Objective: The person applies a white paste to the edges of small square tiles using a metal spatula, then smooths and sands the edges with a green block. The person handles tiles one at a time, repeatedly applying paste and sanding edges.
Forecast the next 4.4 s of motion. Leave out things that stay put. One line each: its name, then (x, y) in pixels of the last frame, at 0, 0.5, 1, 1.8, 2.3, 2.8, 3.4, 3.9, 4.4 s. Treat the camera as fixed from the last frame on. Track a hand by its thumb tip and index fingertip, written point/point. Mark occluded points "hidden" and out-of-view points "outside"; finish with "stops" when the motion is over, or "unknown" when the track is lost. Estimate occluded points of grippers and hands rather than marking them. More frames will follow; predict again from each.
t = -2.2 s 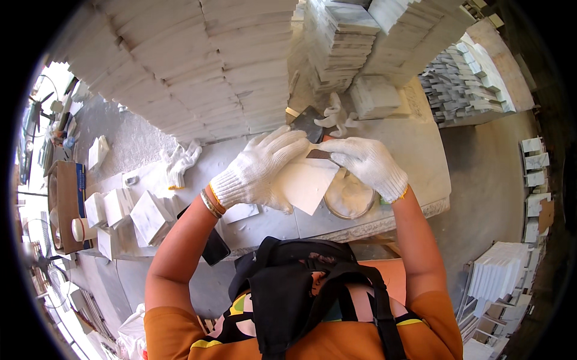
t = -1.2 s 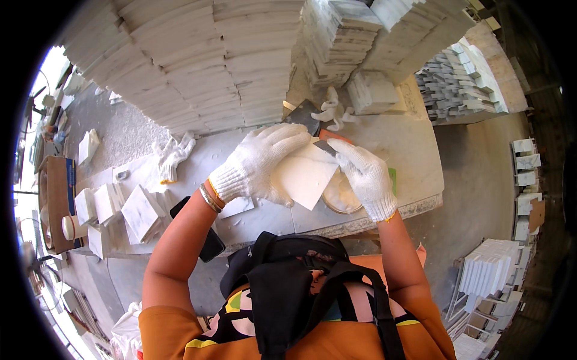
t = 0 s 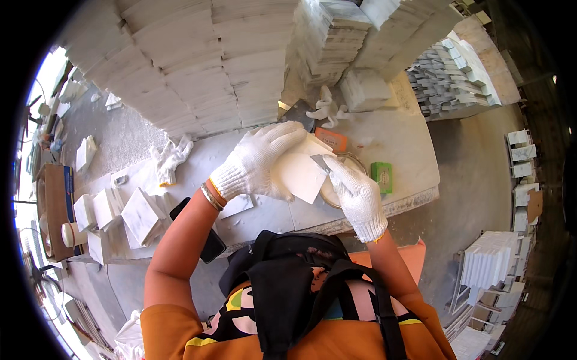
white square marble tile: (297, 173) (296, 170) (299, 168) (301, 169) (301, 168) (299, 168) (298, 168) (297, 167) (310, 172)
flat metal spatula blade: (323, 164) (323, 167) (309, 186) (323, 149) (322, 147) (320, 156) (326, 151) (337, 179) (340, 155)
left hand: (287, 198)/(300, 130) (289, 197)/(300, 129) (289, 195)/(300, 129) (290, 194)/(301, 129) (290, 192)/(301, 130) (289, 195)/(300, 129) (284, 202)/(298, 129) (286, 197)/(311, 136) (311, 198)/(339, 160)
right hand: (335, 177)/(329, 159) (333, 180)/(328, 163) (323, 195)/(318, 176) (333, 166)/(328, 147) (333, 167)/(328, 150) (333, 172)/(327, 156) (335, 167)/(333, 151) (343, 193)/(341, 174) (343, 168)/(337, 150)

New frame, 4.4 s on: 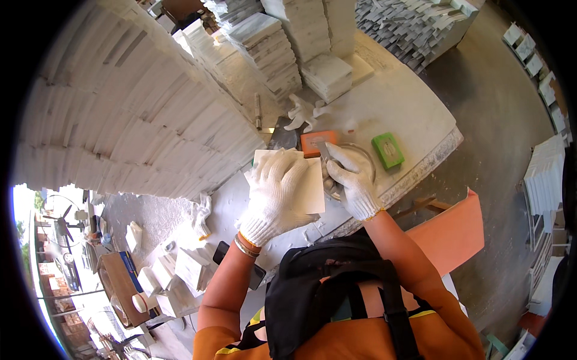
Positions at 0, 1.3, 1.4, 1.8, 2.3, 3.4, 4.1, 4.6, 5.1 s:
white square marble tile: (294, 184) (294, 186) (294, 185) (294, 184) (293, 184) (292, 183) (289, 185) (292, 185) (273, 212)
flat metal spatula blade: (325, 152) (318, 164) (319, 156) (316, 147) (314, 150) (311, 151) (314, 195) (318, 195) (325, 203)
left hand: (310, 206)/(311, 162) (309, 205)/(304, 161) (310, 207)/(305, 161) (310, 210)/(305, 161) (309, 210)/(304, 160) (307, 206)/(303, 160) (306, 208)/(302, 159) (309, 202)/(307, 161) (300, 256)/(274, 181)
right hand: (330, 164)/(322, 148) (321, 171)/(313, 156) (323, 166)/(313, 151) (323, 159)/(313, 144) (319, 160)/(309, 145) (319, 161)/(311, 146) (321, 202)/(312, 184) (321, 207)/(313, 188) (338, 217)/(334, 190)

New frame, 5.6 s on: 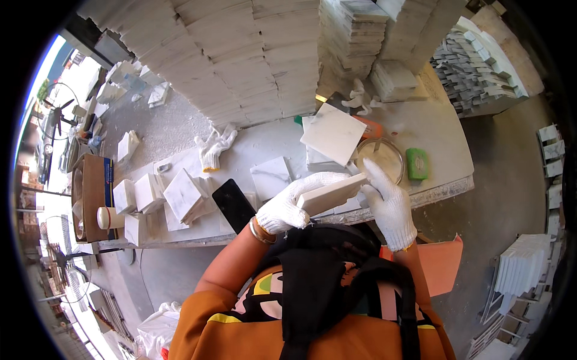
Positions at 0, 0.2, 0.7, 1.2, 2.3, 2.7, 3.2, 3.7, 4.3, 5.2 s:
white square marble tile: (332, 193) (335, 198) (327, 200) (339, 191) (332, 132) (332, 134) (331, 134) (330, 134) (327, 134) (337, 141)
flat metal spatula blade: (375, 182) (382, 184) (398, 188) (388, 164) (364, 125) (350, 135) (350, 139) (354, 131) (348, 124) (386, 190)
left hand: (311, 225)/(343, 177) (321, 218)/(345, 186) (300, 186)/(332, 186) (322, 182)/(329, 159) (325, 134)/(324, 111) (324, 134)/(323, 116) (324, 134)/(323, 115) (323, 133)/(322, 114) (322, 133)/(321, 115) (338, 127)/(342, 97)
right hand: (367, 190)/(367, 162) (367, 200)/(364, 169) (411, 202)/(414, 177) (397, 181)/(396, 158) (378, 128)/(369, 114) (370, 131)/(356, 122) (371, 136)/(359, 126) (372, 137)/(360, 125) (372, 130)/(360, 116) (399, 199)/(394, 190)

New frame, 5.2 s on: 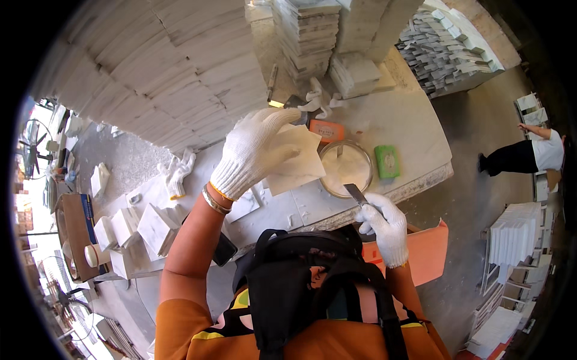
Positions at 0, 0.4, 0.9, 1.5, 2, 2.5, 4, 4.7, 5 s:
white square marble tile: (290, 160) (291, 157) (291, 157) (312, 171) (307, 168) (305, 162) stops
flat metal spatula blade: (356, 194) (291, 212) (364, 186) (345, 183) (363, 193) (363, 193) hidden hidden hidden
green sanding block: (387, 162) (387, 162) (387, 162) (387, 162) (393, 158) (398, 155) (342, 142) (342, 154) (350, 178)
left hand: (290, 144)/(291, 110) (317, 236)/(305, 228) (300, 190)/(287, 160) (317, 201)/(328, 150) (308, 200)/(320, 151) (305, 205)/(297, 134) (307, 193)/(308, 131) stops
right hand: (368, 208)/(363, 197) (315, 234)/(310, 199) (372, 199)/(372, 182) (346, 189)/(345, 148) (375, 137)/(383, 124) (390, 162)/(405, 148) (334, 167)/(351, 133) (335, 166)/(353, 131) (343, 182)/(352, 150)

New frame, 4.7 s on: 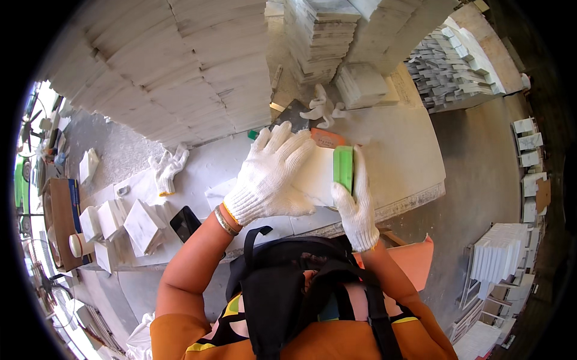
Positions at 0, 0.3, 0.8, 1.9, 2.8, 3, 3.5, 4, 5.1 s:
white square marble tile: (307, 175) (307, 174) (306, 174) (311, 172) (304, 172) (307, 170) (318, 175) (320, 167) (319, 169)
green sanding block: (343, 169) (348, 193) (342, 198) (334, 163) (393, 182) stops
left hand: (304, 205)/(312, 141) (305, 205)/(311, 139) (306, 204)/(312, 142) (302, 203)/(311, 141) (302, 203)/(310, 142) (307, 203)/(311, 138) (317, 197)/(311, 148) (318, 191)/(314, 141) (315, 197)/(312, 134)
right hand: (334, 181)/(355, 146) (341, 197)/(351, 165) (332, 210)/(353, 170) (327, 183)/(346, 143) (321, 180)/(334, 143) (337, 139)/(343, 121) (344, 159)/(334, 145) (338, 163)/(333, 140) (334, 175)/(325, 169)

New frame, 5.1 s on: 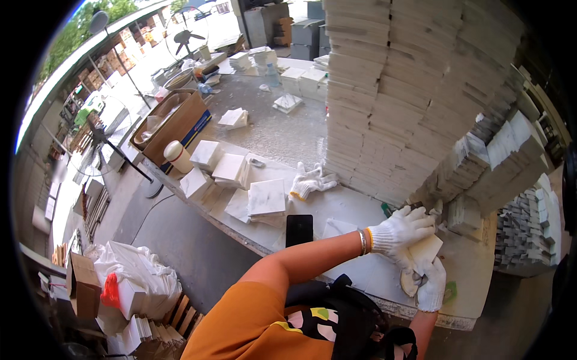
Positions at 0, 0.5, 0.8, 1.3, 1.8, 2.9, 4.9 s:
white square marble tile: (420, 251) (412, 260) (406, 274) (401, 284) (400, 289) (397, 287) (393, 282)
flat metal spatula blade: hidden hidden hidden hidden hidden (414, 292) (425, 282)
left hand: (406, 268)/(430, 226) (409, 255)/(410, 245) (402, 267)/(405, 258) (399, 277)/(404, 268) (402, 282)/(405, 277) (397, 286)/(401, 280) (394, 281)/(396, 275)
right hand: (426, 260)/(421, 255) (414, 278)/(413, 278) (438, 269)/(431, 269) (449, 278)/(432, 277) (450, 284)/(433, 282) (415, 294)/(424, 294) (429, 293)/(433, 286)

